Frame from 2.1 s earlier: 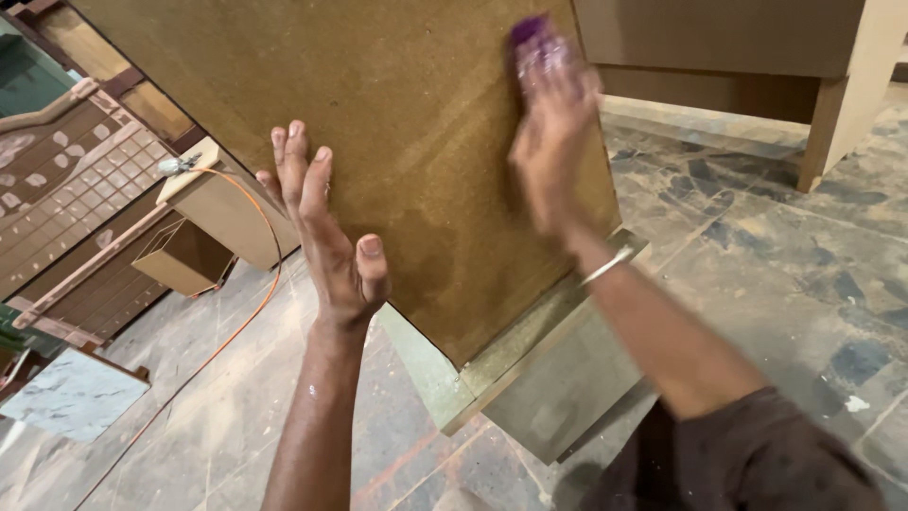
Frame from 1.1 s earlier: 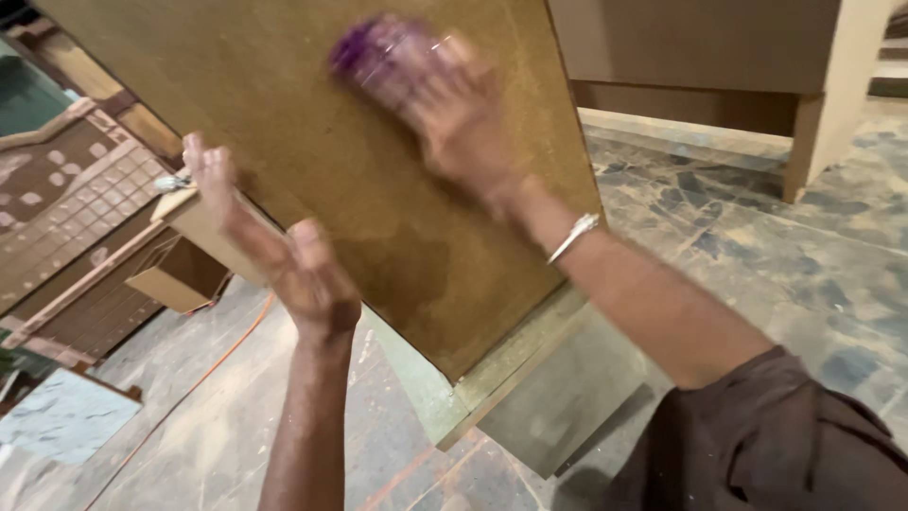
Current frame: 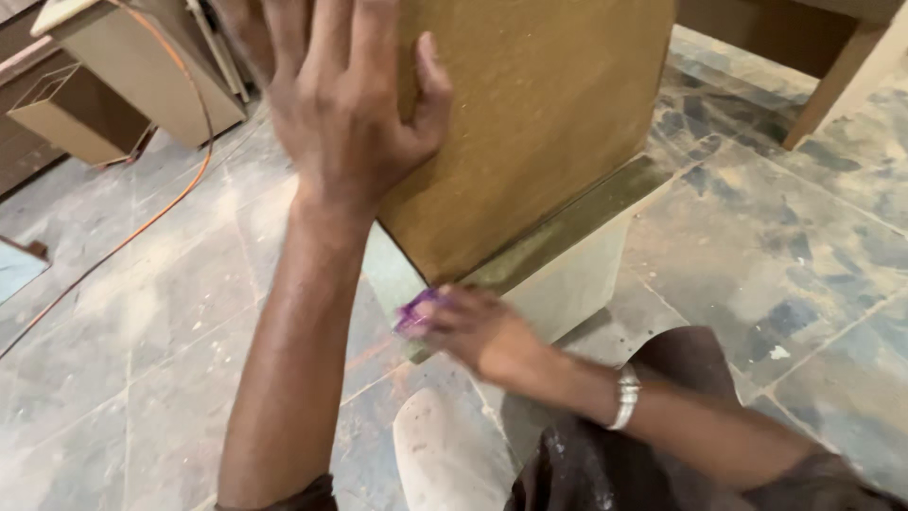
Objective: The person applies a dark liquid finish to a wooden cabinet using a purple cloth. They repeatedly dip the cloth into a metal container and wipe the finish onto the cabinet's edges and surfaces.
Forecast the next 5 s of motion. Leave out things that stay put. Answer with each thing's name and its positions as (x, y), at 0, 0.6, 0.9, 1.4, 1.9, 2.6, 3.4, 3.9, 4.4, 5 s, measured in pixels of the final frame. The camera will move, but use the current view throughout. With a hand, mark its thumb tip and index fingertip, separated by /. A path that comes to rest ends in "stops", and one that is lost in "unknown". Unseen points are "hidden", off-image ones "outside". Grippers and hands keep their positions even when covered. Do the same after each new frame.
purple cloth: (421, 312) (650, 112) (558, 274) (240, 309) (165, 150) (237, 236) hidden hidden (627, 437) (616, 421)
round metal can of finish: hidden hidden hidden outside outside (162, 83) outside (607, 441) (600, 418) (610, 419)
left hand: (395, 51)/outside (437, 94)/(453, 11) (332, 180)/(356, 92) (196, 166)/(212, 153) (271, 26)/(277, 53) (203, 150)/(201, 140) outside (577, 439)/(578, 399) (580, 422)/(573, 389) (587, 425)/(581, 396)
right hand: (458, 347)/(418, 321) (665, 96)/(652, 101) (554, 213)/(531, 207) (232, 289)/(254, 275) (148, 140)/(205, 123) (235, 231)/(263, 219) outside (602, 460)/(604, 455) (631, 419)/(625, 417) (618, 421)/(617, 414)

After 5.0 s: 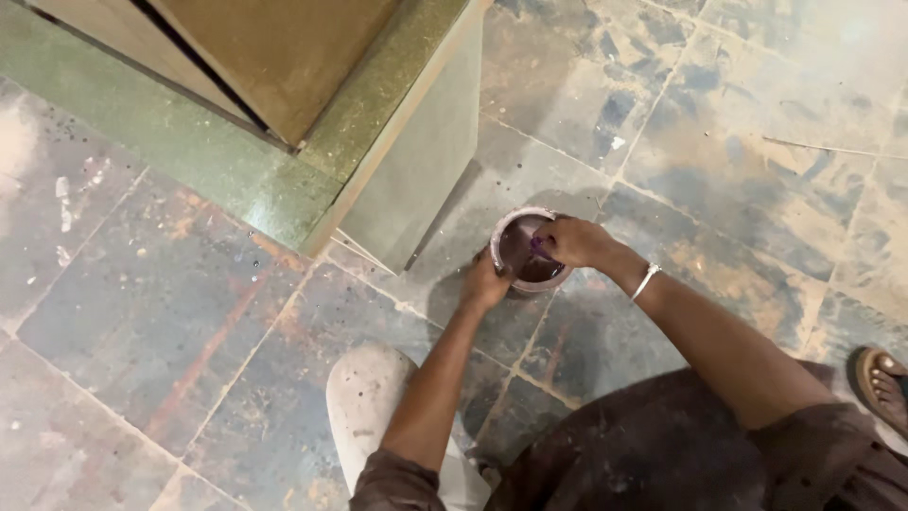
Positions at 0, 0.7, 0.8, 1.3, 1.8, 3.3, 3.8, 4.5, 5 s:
purple cloth: (541, 247) (542, 241) (548, 249) (535, 255) (403, 173) (473, 66) (482, 28) outside outside
left hand: (511, 270)/(493, 245) (515, 282)/(489, 243) (511, 280)/(489, 243) (455, 243)/(460, 224) (179, 180)/(270, 154) (268, 141)/(310, 122) (324, 157)/(337, 123) (330, 153)/(336, 131) (329, 148)/(335, 131)
right hand: (543, 246)/(538, 241) (543, 247)/(546, 243) (547, 250)/(550, 241) (553, 244)/(528, 227) (397, 175)/(403, 154) (469, 78)/(487, 36) (478, 42)/(492, 1) outside outside

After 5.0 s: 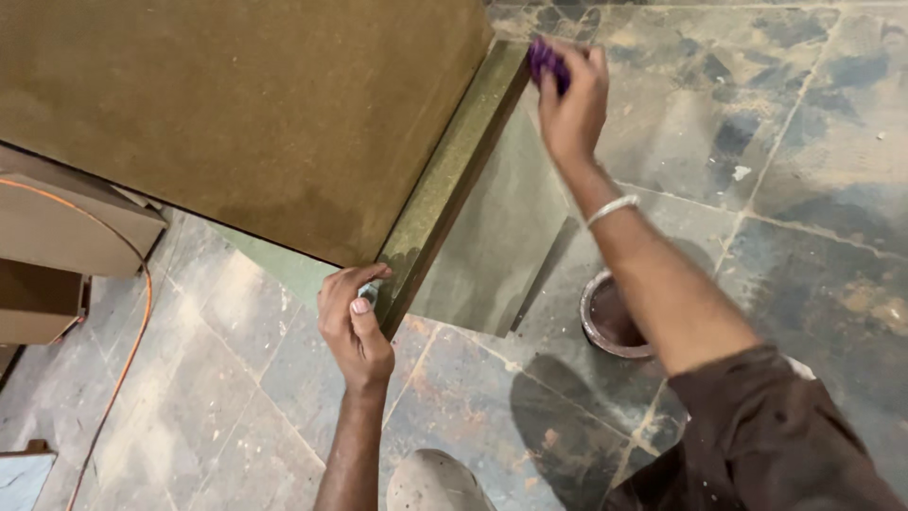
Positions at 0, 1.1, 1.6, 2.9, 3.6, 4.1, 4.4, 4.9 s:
purple cloth: (548, 64) (547, 52) (419, 371) (672, 330) (427, 349) (403, 328) (437, 342) (462, 346)
left hand: (363, 294)/(381, 270) (352, 298)/(372, 271) (316, 288)/(377, 273) (370, 290)/(378, 273) (278, 332)/(314, 301) (370, 328)/(368, 315) (388, 322)/(387, 312) (392, 325)/(393, 316)
right hand: (544, 77)/(547, 47) (546, 71)/(553, 45) (433, 389)/(415, 362) (676, 317)/(669, 315) (430, 352)/(431, 330) (397, 332)/(408, 324) (433, 338)/(439, 331) (461, 346)/(467, 338)

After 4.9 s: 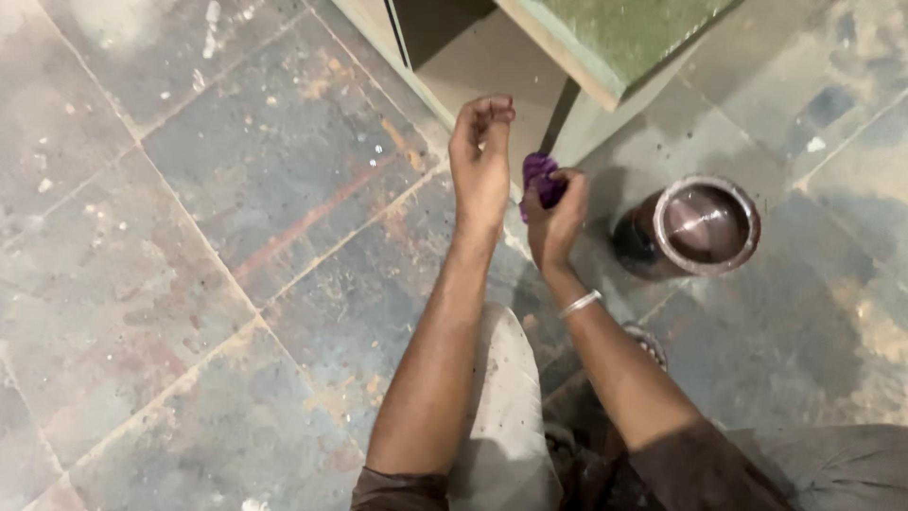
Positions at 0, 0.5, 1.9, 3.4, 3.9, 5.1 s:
purple cloth: (541, 183) (535, 190) (505, 222) (655, 235) (693, 244) (531, 144)
round metal can of finish: (692, 230) (692, 230) (692, 230) (679, 227) (653, 215) (887, 321)
left hand: (501, 115)/(506, 103) (520, 113)/(527, 105) (528, 139)/(533, 122) (660, 208)/(651, 184) (643, 208)/(634, 179) (614, 240)/(608, 254)
right hand: (536, 182)/(556, 175) (525, 192)/(551, 190) (503, 210)/(513, 213) (664, 227)/(647, 209) (705, 242)/(693, 225) (544, 165)/(551, 118)

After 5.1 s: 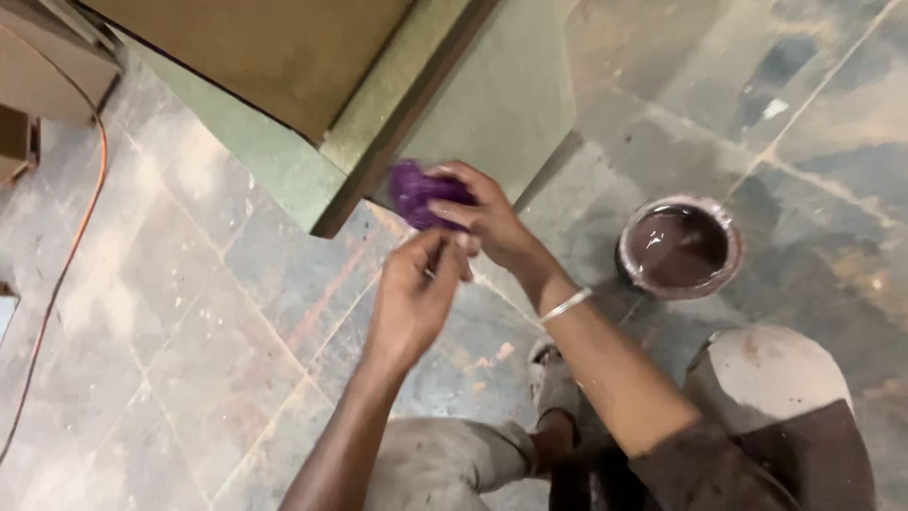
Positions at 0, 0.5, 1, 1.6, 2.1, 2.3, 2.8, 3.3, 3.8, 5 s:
purple cloth: (427, 196) (380, 200) (468, 98) outside (574, 22) outside outside outside (587, 129) (525, 193)
left hand: (459, 249)/(471, 260) (462, 286)/(477, 270) (515, 278)/(521, 249) (567, 281)/(574, 246) (593, 288)/(601, 248) (597, 285)/(606, 245) (605, 288)/(617, 250) (613, 312)/(630, 265) (621, 312)/(633, 269) (589, 297)/(597, 252)
right hand: (441, 207)/(438, 175) (385, 223)/(386, 207) unknown

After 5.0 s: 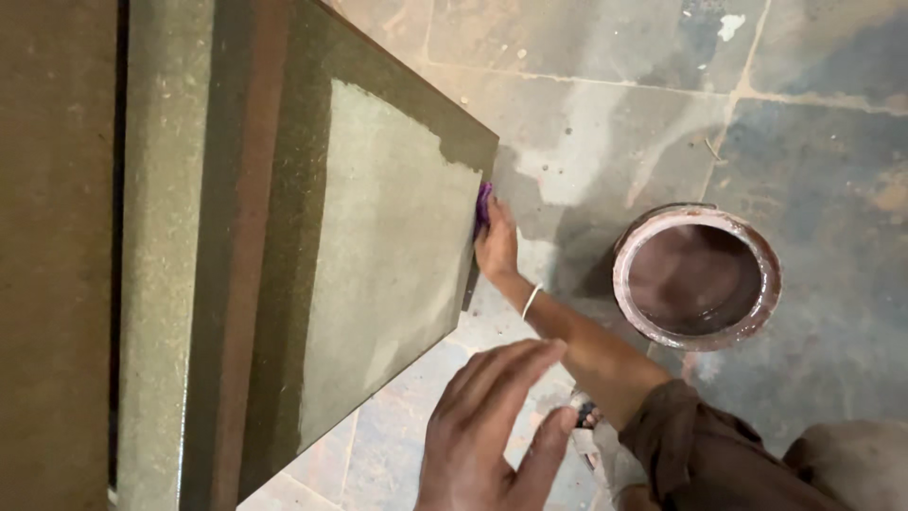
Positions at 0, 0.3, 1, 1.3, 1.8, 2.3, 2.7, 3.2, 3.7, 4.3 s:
purple cloth: (484, 204) (493, 137) (476, 245) (473, 317) (659, 272) (673, 258) (690, 254) (685, 254) (614, 272) (349, 290)
left hand: (567, 415)/(551, 353) (515, 400)/(501, 345) (422, 353)/(396, 307) (430, 365)/(404, 323) (478, 321)/(460, 295) (483, 323)/(467, 303) (482, 323)/(468, 309) (478, 327)/(464, 316) (442, 357)/(436, 354) (401, 433)/(403, 423)
right hand: (487, 215)/(485, 187) (514, 166)/(505, 137) (471, 251)/(471, 221) (466, 307)/(468, 310) (644, 273)/(637, 264) (673, 252)/(641, 248) (674, 260)/(664, 245) (688, 264)/(687, 251) (610, 250)/(584, 241) (372, 316)/(344, 301)

